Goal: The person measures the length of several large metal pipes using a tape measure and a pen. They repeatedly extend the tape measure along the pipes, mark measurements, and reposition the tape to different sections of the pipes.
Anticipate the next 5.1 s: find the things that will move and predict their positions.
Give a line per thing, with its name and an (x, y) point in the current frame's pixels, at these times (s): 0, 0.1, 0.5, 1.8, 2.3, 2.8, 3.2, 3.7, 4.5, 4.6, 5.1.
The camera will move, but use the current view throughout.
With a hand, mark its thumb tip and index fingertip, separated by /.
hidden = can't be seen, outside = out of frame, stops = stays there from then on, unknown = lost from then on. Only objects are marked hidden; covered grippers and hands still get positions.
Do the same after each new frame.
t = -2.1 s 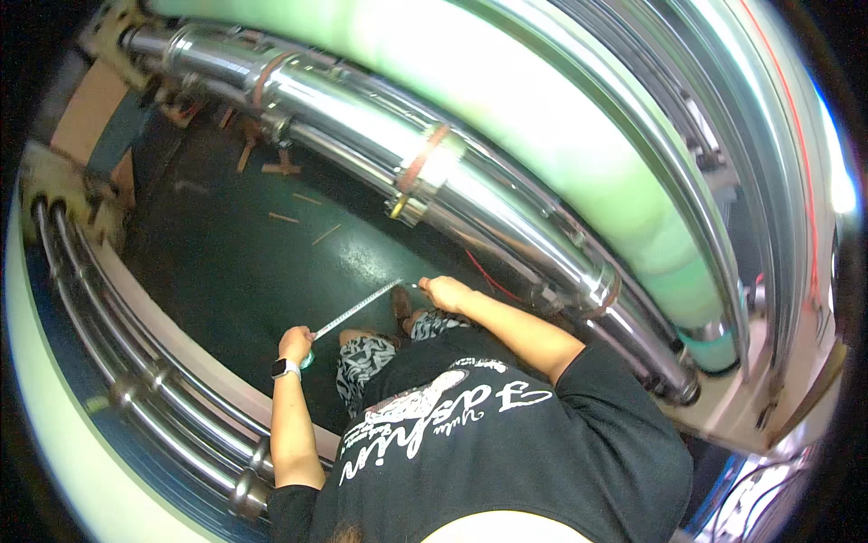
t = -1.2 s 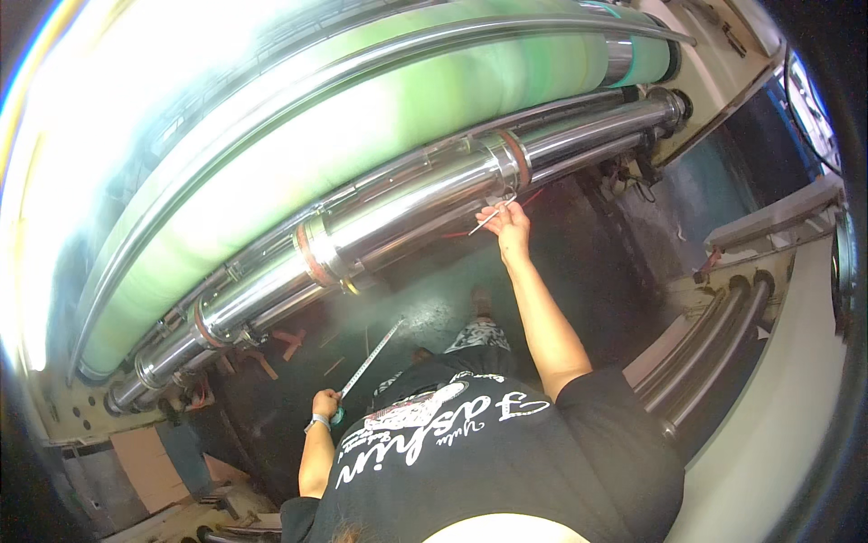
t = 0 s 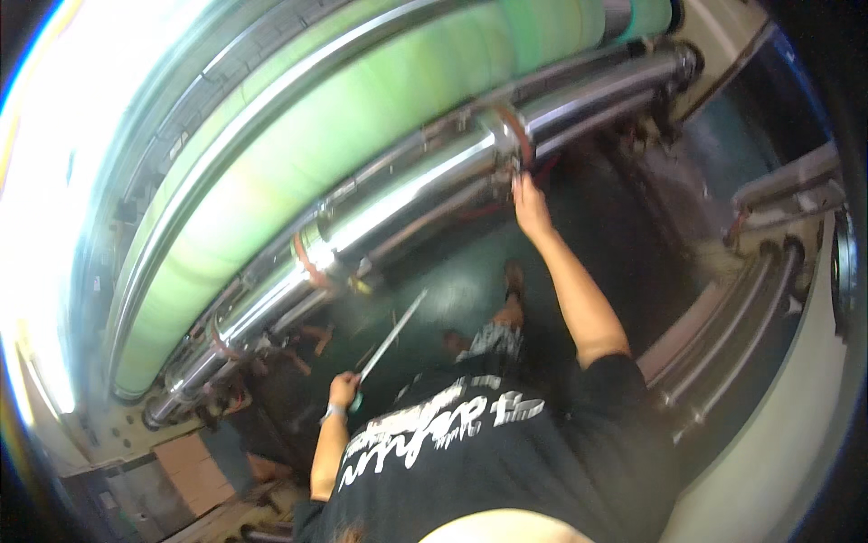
green tape measure: (387, 342) (387, 339) (398, 350) (396, 345) (428, 287) (451, 228) (452, 233) (427, 242) (428, 234) stops
metal hex key: (518, 168) (519, 168) (533, 199) (499, 205) (513, 204) (531, 206) (537, 180) (541, 173) (524, 186) stops
left hand: (357, 377)/(355, 385) (358, 371)/(355, 379) (371, 386)/(370, 394) (365, 379)/(363, 389) (374, 334)/(370, 341) (394, 267)/(388, 272) (399, 272)/(391, 275) (359, 293)/(358, 293) (358, 285)/(356, 285) stops
right hand: (509, 172)/(512, 176) (517, 158)/(521, 160) (531, 206)/(521, 218) (495, 202)/(485, 214) (514, 210)/(516, 211) (525, 210)/(523, 227) (529, 179)/(523, 196) (531, 173)/(527, 192) (528, 178)/(513, 190) stops

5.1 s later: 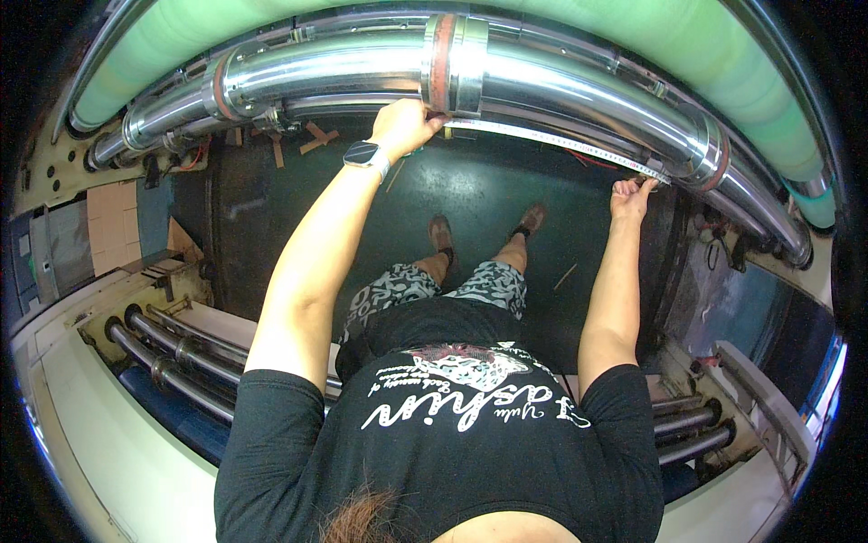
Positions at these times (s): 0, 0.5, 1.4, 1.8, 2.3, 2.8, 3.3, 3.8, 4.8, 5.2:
left hand: (445, 122)/(434, 118) (444, 122)/(432, 119) (430, 124)/(415, 105) (439, 122)/(422, 107) (442, 119)/(427, 109) (443, 120)/(427, 107) (439, 117)/(424, 102) (433, 122)/(421, 99) (437, 124)/(416, 94) (449, 124)/(429, 104)
right hand: (657, 181)/(639, 180) (657, 182)/(638, 181) (649, 196)/(650, 200) (658, 194)/(663, 197) (658, 191)/(664, 196) (658, 192)/(663, 196) (655, 192)/(662, 196) (654, 191)/(660, 196) (629, 189)/(605, 185) unknown

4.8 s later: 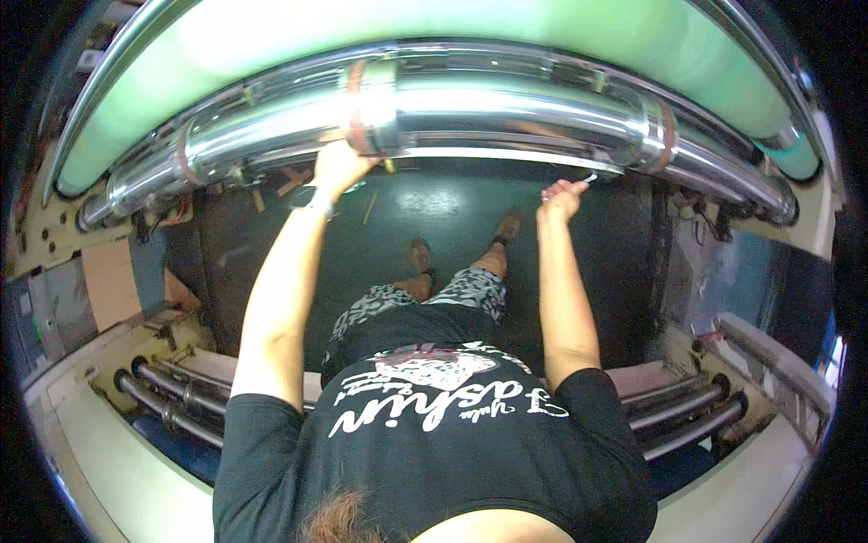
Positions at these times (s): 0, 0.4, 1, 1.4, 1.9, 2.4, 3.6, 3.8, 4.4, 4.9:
green tape measure: (495, 153) (497, 153) (493, 151) (495, 153) (495, 172) (516, 210) hidden hidden hidden hidden
metal hex key: (589, 179) (590, 180) (593, 180) (594, 181) (587, 186) (577, 176) (673, 136) (670, 139) (620, 168) (602, 171)
left hand: (382, 156)/(360, 131) (392, 155)/(373, 138) (392, 150)/(372, 133) (391, 155)/(371, 150) (390, 174)/(377, 175) (389, 208)/(375, 205) (622, 159)/(635, 97) (615, 162)/(633, 93) stops

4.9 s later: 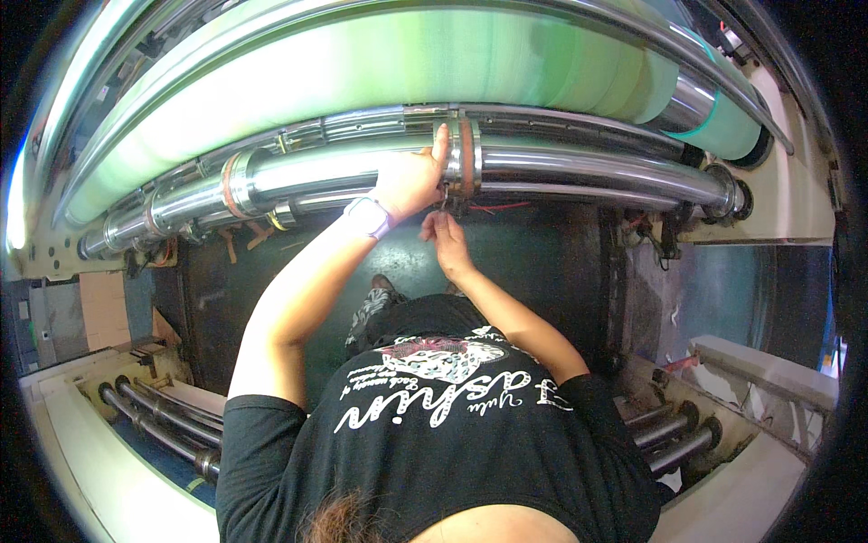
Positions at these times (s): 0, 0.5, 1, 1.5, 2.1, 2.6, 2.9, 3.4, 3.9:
metal hex key: (442, 205) (462, 197) (465, 182) (461, 188) (397, 112) (468, 186) (470, 187) (464, 144) (477, 183)
left hand: (435, 191)/(440, 126) (438, 194)/(440, 125) (439, 180)/(441, 118) (444, 189)/(438, 123) (318, 280)/(310, 266) (315, 280)/(313, 269) (348, 287)/(345, 275) (365, 295)/(359, 284) (348, 290)/(344, 278)
right hand: (439, 213)/(426, 225) (476, 199)/(489, 207) (481, 181)/(499, 182) (469, 199)/(474, 210) (384, 128)/(368, 141) (482, 193)/(497, 195) (484, 187)/(499, 187) (471, 167)/(483, 156) (489, 187)/(502, 185)

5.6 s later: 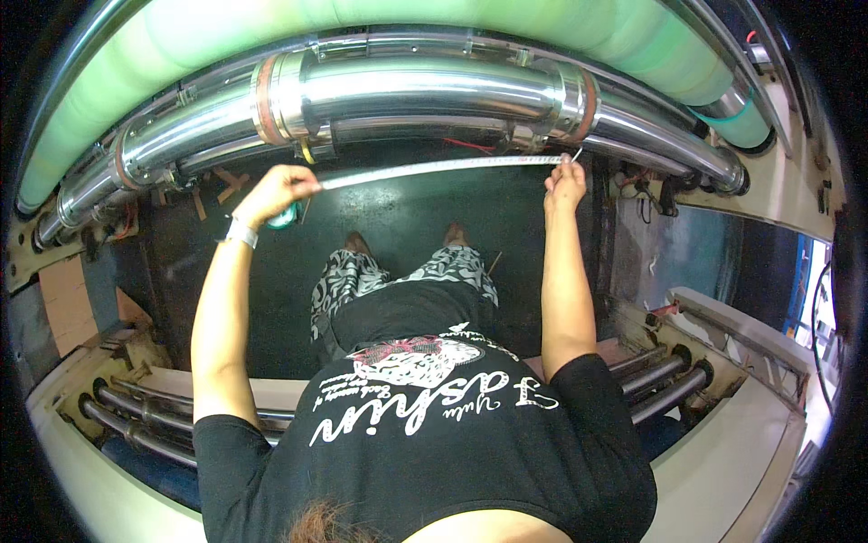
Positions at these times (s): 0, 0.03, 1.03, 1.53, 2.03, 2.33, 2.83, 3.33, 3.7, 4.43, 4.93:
green tape measure: (431, 166) (426, 161) (422, 135) (433, 136) (287, 178) (248, 163) (249, 160) (253, 156) (254, 158) (393, 295) (488, 382)
metal hex key: (576, 155) (575, 151) (578, 150) (582, 146) (396, 138) (355, 132) (363, 136) (375, 131) (407, 210) (461, 344) (449, 438)
left hand: (320, 190)/(317, 193) (316, 185)/(313, 189) (314, 146)/(306, 141) (320, 150)/(311, 150) (218, 199)/(213, 202) (190, 186)/(189, 190) (188, 178)/(185, 180) (185, 178)/(184, 179) (192, 175)/(189, 176) (337, 250)/(330, 244) (529, 326)/(532, 318)
right hand: (566, 157)/(564, 162) (563, 154)/(563, 159) (568, 146)/(566, 151) (568, 145)/(569, 149) (393, 157)/(396, 158) (344, 139)/(348, 134) (355, 139)/(361, 138) (363, 136)/(367, 141) (355, 144)/(364, 144) (449, 341)/(447, 344) (443, 434)/(439, 435)

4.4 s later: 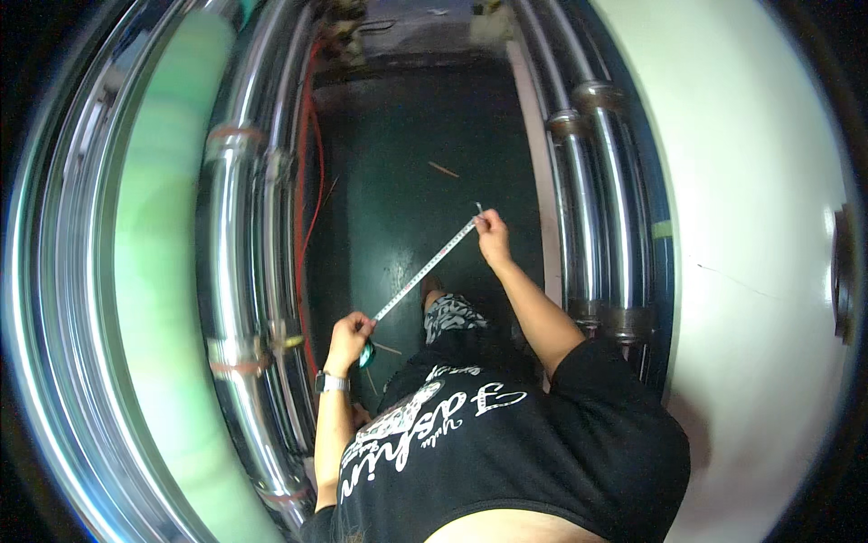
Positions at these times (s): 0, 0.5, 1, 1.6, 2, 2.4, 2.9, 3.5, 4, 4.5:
green tape measure: (420, 274) (507, 183) (548, 276) (532, 460) (519, 475) (503, 499) (490, 512) (488, 509) (485, 505) (505, 519)
metal hex key: (479, 208) (578, 225) (564, 372) (512, 531) outside outside outside outside (552, 542) outside
left hand: (373, 324)/(368, 330) (442, 143)/(435, 141) (531, 191)/(531, 186) (550, 384)/(548, 376) (545, 424)/(545, 416) (522, 462)/(523, 455) (483, 490)/(483, 485) (480, 482)/(483, 476) (478, 482)/(479, 476) (502, 495)/(505, 492)
right hand: (475, 219)/(479, 222) (571, 232)/(574, 236) (553, 368)/(549, 375) (510, 528)/(506, 525) outside outside outside outside/(549, 542) (542, 542)/(548, 539) outside

